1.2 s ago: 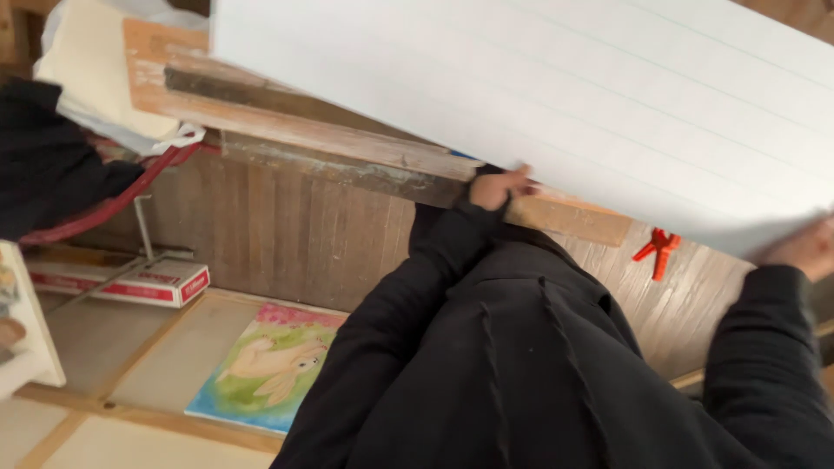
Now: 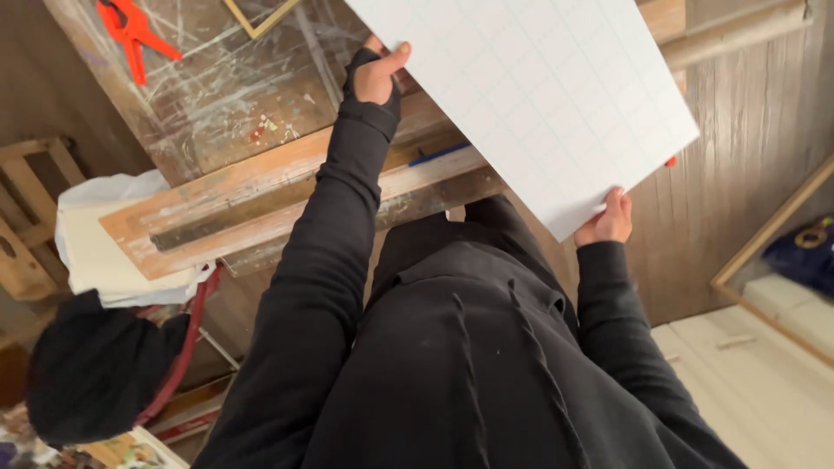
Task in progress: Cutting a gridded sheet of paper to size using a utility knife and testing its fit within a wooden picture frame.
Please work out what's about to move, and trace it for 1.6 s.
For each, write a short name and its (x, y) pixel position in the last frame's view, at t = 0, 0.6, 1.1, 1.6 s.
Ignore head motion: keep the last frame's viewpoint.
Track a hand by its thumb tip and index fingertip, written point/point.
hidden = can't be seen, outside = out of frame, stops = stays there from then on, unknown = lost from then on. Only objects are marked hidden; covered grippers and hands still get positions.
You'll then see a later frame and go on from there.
white gridded sheet: (528, 72) (395, 66) (578, 51) (534, 95)
left hand: (404, 47)/(405, 18) (388, 136)/(388, 131) unknown
right hand: (623, 189)/(615, 181) (687, 42)/(672, 46) (686, 72)/(659, 66) (583, 142)/(578, 117)

